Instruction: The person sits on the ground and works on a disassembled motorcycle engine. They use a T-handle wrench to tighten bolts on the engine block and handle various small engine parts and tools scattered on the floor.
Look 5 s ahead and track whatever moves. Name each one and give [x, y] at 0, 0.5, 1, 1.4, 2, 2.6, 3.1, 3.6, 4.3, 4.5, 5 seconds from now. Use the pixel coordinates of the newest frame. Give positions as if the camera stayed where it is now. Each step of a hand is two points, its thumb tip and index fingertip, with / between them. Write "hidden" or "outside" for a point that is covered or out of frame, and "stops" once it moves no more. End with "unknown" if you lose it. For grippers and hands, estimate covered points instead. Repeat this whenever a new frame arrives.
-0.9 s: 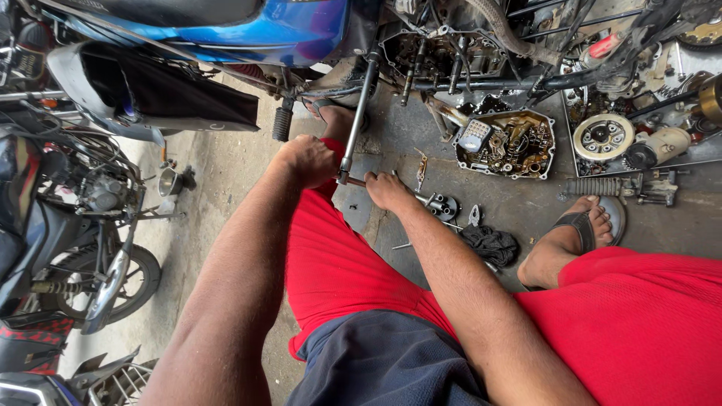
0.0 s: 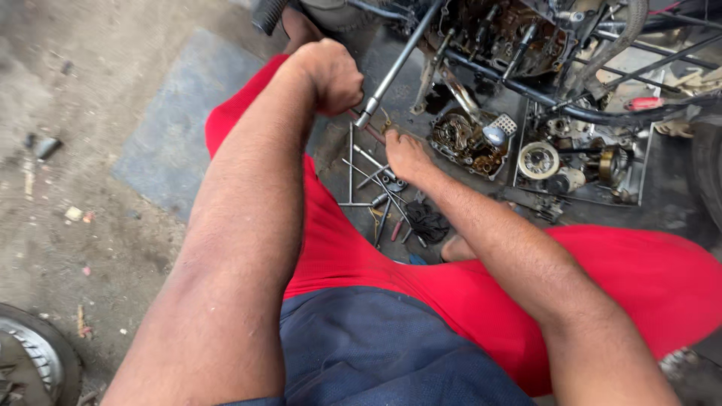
steel sliding T-handle socket wrench: [378, 95] [391, 105] [399, 120] [393, 123] [404, 131] [397, 119] [402, 135] [437, 177] [398, 112] [400, 103] [388, 93]
left hand: [340, 101]/[330, 101] [353, 101]/[346, 99] [359, 123]/[356, 104] [344, 135]/[348, 122] [370, 150]/[375, 142] [380, 139]/[376, 132] [367, 147]/[364, 146] [372, 153]/[371, 148] [417, 135]/[420, 121] [398, 117]/[406, 102] [395, 111]/[409, 106]
right hand: [392, 138]/[395, 141] [421, 146]/[431, 162] [451, 142]/[420, 169] [413, 152]/[409, 157] [423, 160]/[422, 160] [450, 176]/[440, 169] [476, 213]/[475, 224] [578, 329]/[570, 318] [405, 151]/[419, 134] [465, 184]/[477, 180] [490, 204]/[500, 207]

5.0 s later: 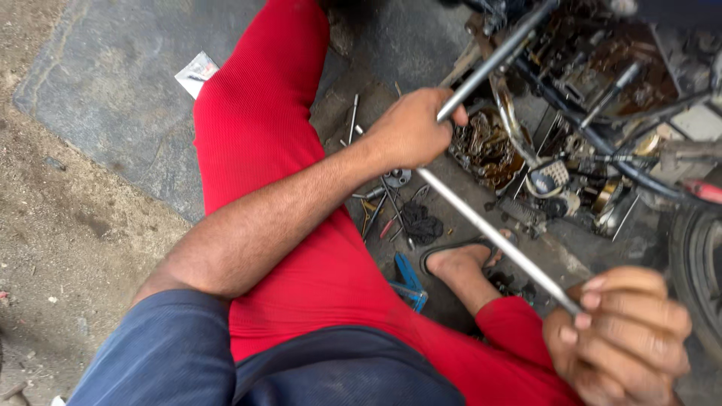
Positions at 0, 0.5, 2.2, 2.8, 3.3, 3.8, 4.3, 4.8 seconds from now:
steel sliding T-handle socket wrench: [442, 116] [455, 135] [460, 134] [465, 124] [458, 129] [446, 115] [443, 111] [426, 96]
left hand: [437, 129]/[454, 124] [452, 142]/[466, 135] [466, 147]/[460, 145] [501, 152]/[492, 153] [474, 115]/[482, 125] [339, 45]/[336, 38] [310, 42]/[301, 51] [419, 147]/[428, 148]
right hand: [553, 313]/[563, 319] [602, 325]/[600, 330] [627, 342]/[617, 328] [560, 296]/[556, 273] [259, 14]/[275, 19] [482, 96]/[455, 103] [479, 88]/[452, 114] [453, 61]/[429, 81]

